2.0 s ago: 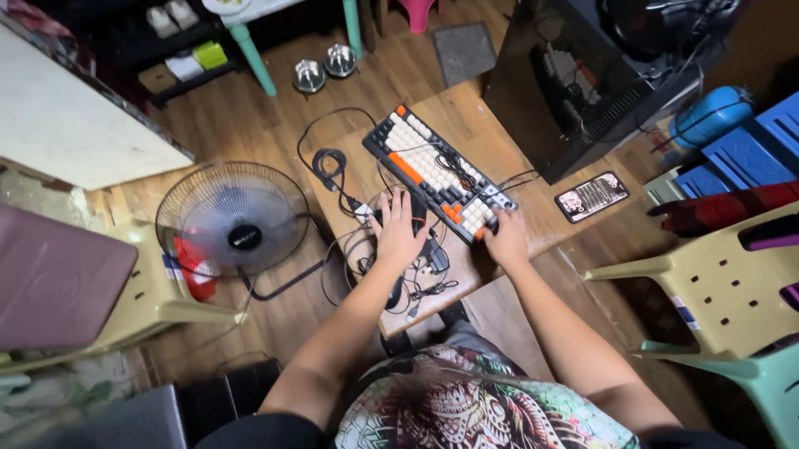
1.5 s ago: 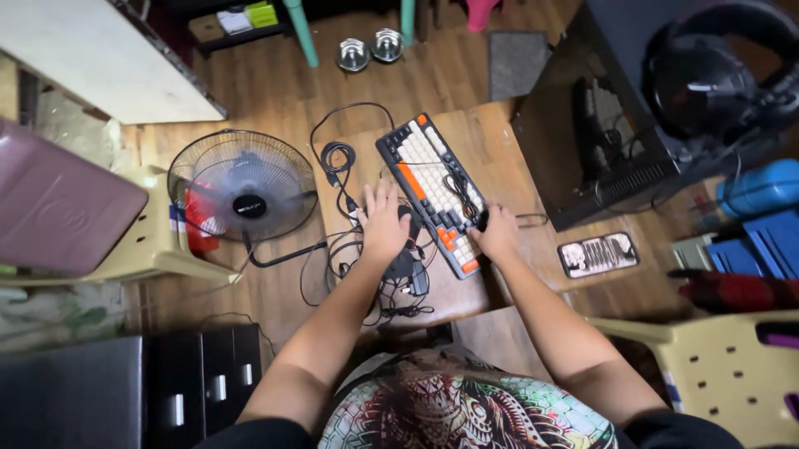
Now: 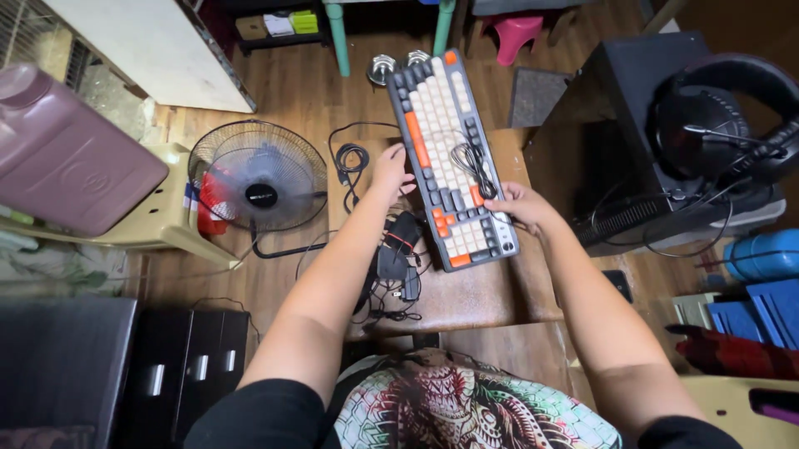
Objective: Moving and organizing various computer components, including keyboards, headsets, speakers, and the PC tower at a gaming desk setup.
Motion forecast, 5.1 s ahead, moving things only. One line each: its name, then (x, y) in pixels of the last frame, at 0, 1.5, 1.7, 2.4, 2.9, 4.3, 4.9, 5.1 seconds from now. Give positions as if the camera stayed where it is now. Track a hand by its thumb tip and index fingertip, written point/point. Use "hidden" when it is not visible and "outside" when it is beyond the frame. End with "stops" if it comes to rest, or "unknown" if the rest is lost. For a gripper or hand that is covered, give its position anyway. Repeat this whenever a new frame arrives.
white, grey and orange keyboard: (452, 160) outside outside outside outside outside outside outside
left hand: (403, 151)/(405, 146) outside outside outside outside outside (115, 389)/(52, 371) (191, 339)/(149, 307)
right hand: (486, 205)/(489, 198) outside outside outside outside outside (183, 328)/(164, 310) (269, 291)/(263, 271)

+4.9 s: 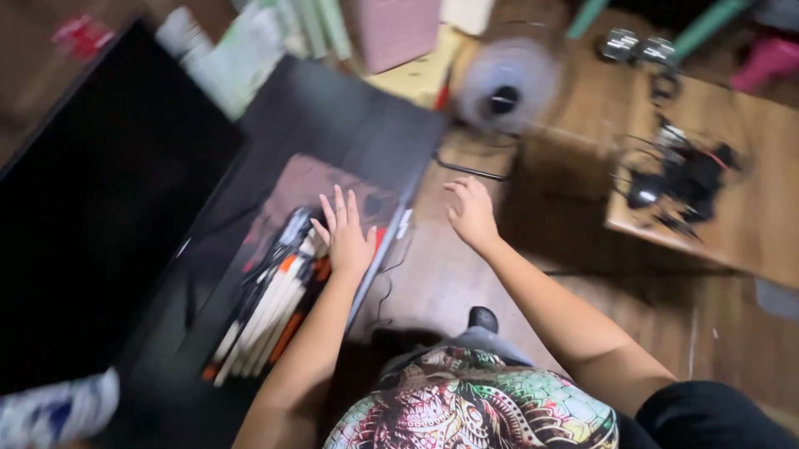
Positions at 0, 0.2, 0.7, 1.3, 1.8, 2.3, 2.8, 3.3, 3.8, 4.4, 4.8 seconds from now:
black and red headset: outside outside outside outside outside outside outside (634, 226) (646, 229) (735, 206) (735, 206)
left hand: (374, 230)/(349, 191) (442, 222)/(431, 179) (656, 254)/(679, 211) outside outside outside (767, 110)/(767, 89) (613, 235)/(589, 204) (621, 233)/(595, 206) (680, 217)/(675, 187) (776, 303)/(752, 247)
right hand: (449, 210)/(447, 187) (533, 216)/(540, 196) (760, 297)/(783, 280) outside outside outside outside (661, 265)/(667, 263) (617, 289)/(618, 284) (748, 362)/(747, 347) outside

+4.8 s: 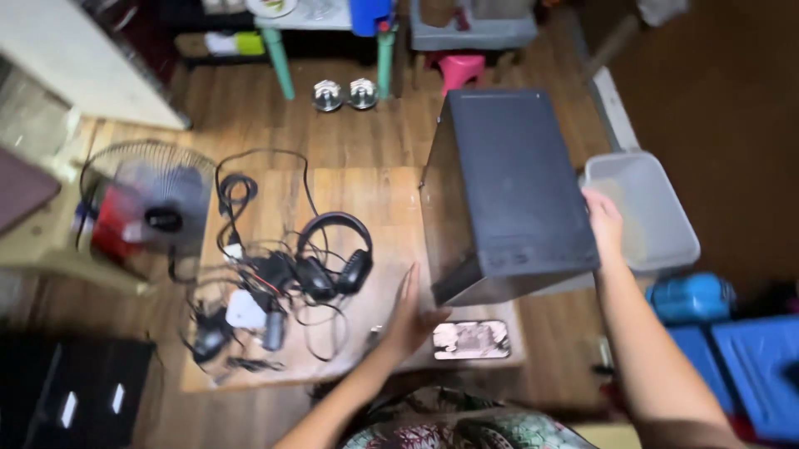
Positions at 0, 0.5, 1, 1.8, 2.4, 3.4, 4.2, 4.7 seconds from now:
black PC tower: (506, 193) (480, 162) (458, 165) (248, 189) (0, 337) outside outside outside
left hand: (448, 311)/(415, 264) (458, 271)/(420, 241) (429, 273)/(396, 250) (113, 318)/(109, 290) outside outside outside outside
right hand: (591, 195)/(584, 192) (499, 80)/(464, 97) (487, 87)/(466, 91) (373, 87)/(338, 85) (56, 247)/(21, 254) outside outside outside

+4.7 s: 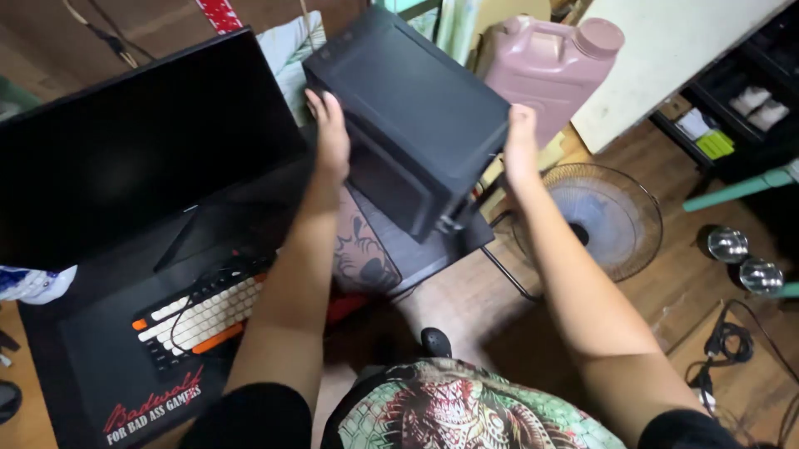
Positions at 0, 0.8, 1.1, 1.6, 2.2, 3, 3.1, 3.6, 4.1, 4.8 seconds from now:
black PC tower: (409, 125) (412, 120) (630, 321) stops
left hand: (328, 95)/(305, 90) (373, 103)/(343, 93) (402, 171)/(365, 149) (676, 388)/(701, 338) outside outside outside outside outside (745, 316)/(741, 318)
right hand: (521, 107)/(509, 106) (488, 107)/(486, 102) (524, 203)/(540, 178) (726, 401)/(760, 392) outside outside outside outside outside outside

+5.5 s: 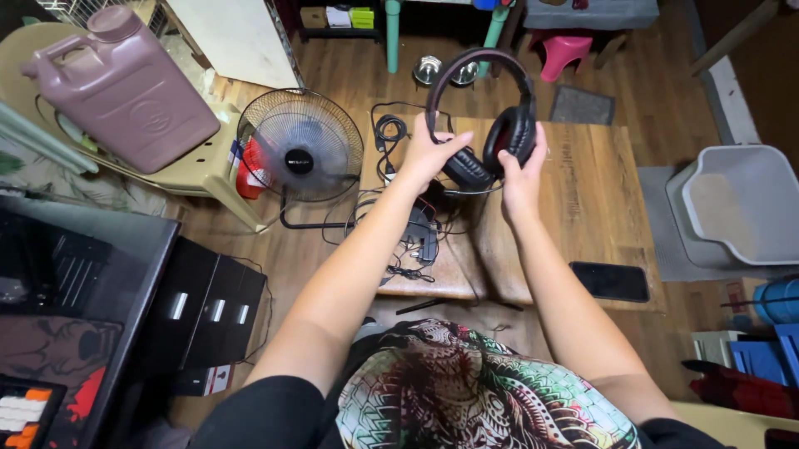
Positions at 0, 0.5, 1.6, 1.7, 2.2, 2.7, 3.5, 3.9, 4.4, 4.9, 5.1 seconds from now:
black and red headset: (481, 122) (380, 134) (150, 244) (131, 263) (132, 247) (168, 241) (119, 231) (81, 360) (109, 328) (93, 366) (71, 384)
left hand: (465, 134)/(440, 111) (327, 154)/(313, 169) (149, 428)/(155, 442) (147, 376)/(139, 391) (116, 316)/(76, 333) outside outside (125, 407)/(80, 379) (92, 411)/(137, 371) (146, 420)/(109, 422) (131, 413)/(85, 440)
right hand: (503, 153)/(537, 121) (420, 148)/(432, 106) (180, 257)/(190, 212) (165, 270)/(172, 223) (166, 260)/(169, 209) (219, 226)/(219, 178) (179, 222)/(175, 182) (120, 317)/(119, 330) (129, 362)/(135, 385) (135, 354)/(135, 336) (129, 380)/(126, 342)

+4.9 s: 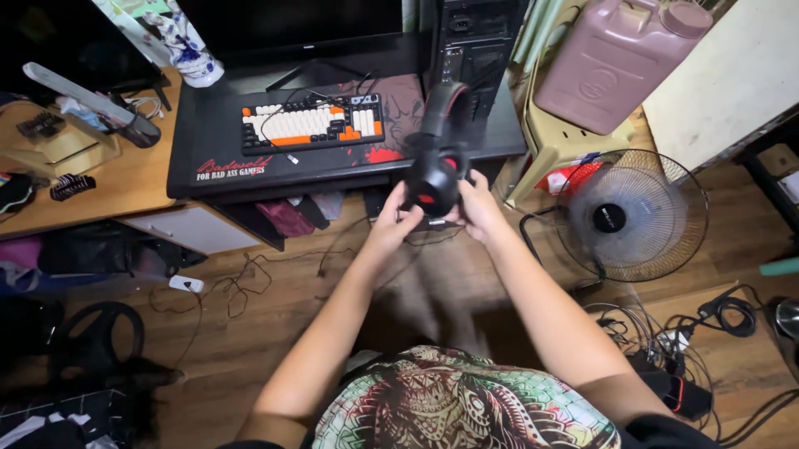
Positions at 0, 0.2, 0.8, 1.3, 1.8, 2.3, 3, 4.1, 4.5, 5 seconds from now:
black and red headset: (439, 152) (429, 146) (418, 134) (170, 96) (181, 111) (203, 103) (346, 122) (370, 148) (392, 117) (408, 107)
left hand: (420, 211)/(405, 181) (426, 200)/(397, 174) (354, 166)/(390, 160) (147, 157)/(176, 139) (164, 167)/(191, 141) (184, 161)/(212, 138) (305, 153)/(344, 143) (339, 173)/(366, 149) (349, 141)/(385, 134) (380, 133)/(414, 119)
right hand: (457, 179)/(463, 169) (442, 185)/(465, 169) (406, 197)/(406, 193) (489, 216)/(486, 217) (517, 217)/(513, 232) (545, 198)/(537, 193) (509, 168)/(508, 164) (487, 150)/(488, 147) (502, 118)/(505, 120) (510, 71)/(506, 78)

